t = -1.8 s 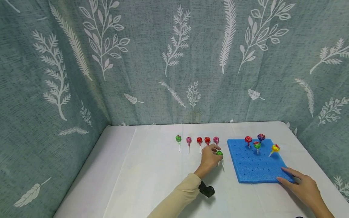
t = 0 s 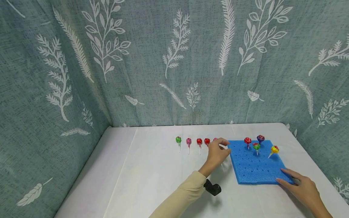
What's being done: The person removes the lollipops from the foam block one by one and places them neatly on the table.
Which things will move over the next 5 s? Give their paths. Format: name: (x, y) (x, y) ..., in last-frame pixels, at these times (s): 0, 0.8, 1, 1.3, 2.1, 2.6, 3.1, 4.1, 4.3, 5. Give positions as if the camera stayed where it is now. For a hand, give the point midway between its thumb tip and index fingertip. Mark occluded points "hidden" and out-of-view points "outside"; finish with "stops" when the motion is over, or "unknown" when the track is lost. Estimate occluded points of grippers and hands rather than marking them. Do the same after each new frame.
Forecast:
green lollipop: (257, 147) (257, 147) (257, 147) (257, 147) (261, 147) (261, 144) (259, 142) (243, 141) (240, 142) (230, 143)
left hand: (226, 146) (242, 145) (246, 145) (249, 145) (257, 146) (257, 141) (255, 139) (240, 138) (237, 139) (228, 141)

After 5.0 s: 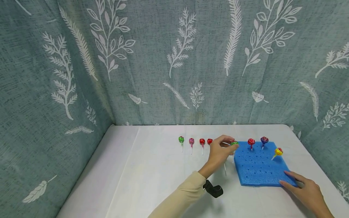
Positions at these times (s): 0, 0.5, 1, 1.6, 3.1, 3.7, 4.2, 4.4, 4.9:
green lollipop: (234, 144) (227, 144) (221, 145) (217, 149) (212, 157) stops
left hand: (232, 142) (224, 142) (218, 143) (214, 146) (208, 154) stops

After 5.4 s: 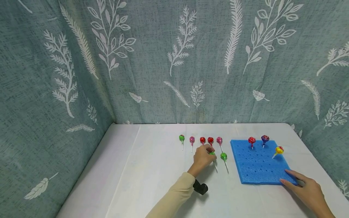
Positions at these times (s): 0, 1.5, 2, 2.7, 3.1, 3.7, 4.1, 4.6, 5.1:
red lollipop: (251, 141) (251, 141) (251, 141) (251, 141) (252, 141) (252, 140) (253, 140) (254, 136) (249, 134)
left hand: (210, 154) (212, 148) (225, 144) (242, 141) (247, 141) (250, 139) (250, 139) (252, 134) (248, 132)

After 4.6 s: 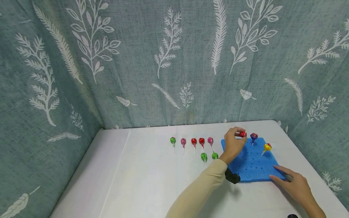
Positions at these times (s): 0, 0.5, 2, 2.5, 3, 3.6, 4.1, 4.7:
red lollipop: (243, 134) (238, 132) (214, 136) (207, 138) (201, 141) (197, 143) (195, 147) (194, 150)
left hand: (240, 133) (237, 131) (212, 135) (206, 138) (200, 140) (197, 142) (194, 145) (193, 148)

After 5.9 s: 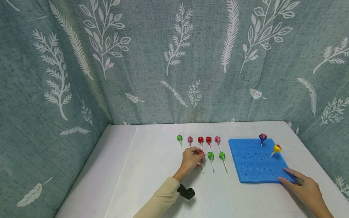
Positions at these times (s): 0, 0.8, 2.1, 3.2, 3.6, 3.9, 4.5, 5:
left hand: (200, 153) (200, 154) (210, 147) (242, 143) (249, 143) (256, 145) (265, 145) (271, 146)

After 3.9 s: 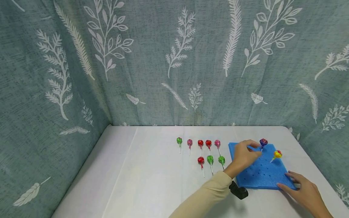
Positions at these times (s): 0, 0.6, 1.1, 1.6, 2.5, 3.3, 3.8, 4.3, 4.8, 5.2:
yellow lollipop: (278, 154) (278, 154) (278, 154) (278, 157) (275, 151) (258, 149) (247, 150) (240, 154) (224, 158) (209, 159)
left hand: (256, 149) (266, 150) (272, 151) (276, 155) (274, 150) (257, 149) (246, 149) (239, 152) (223, 157) (208, 157)

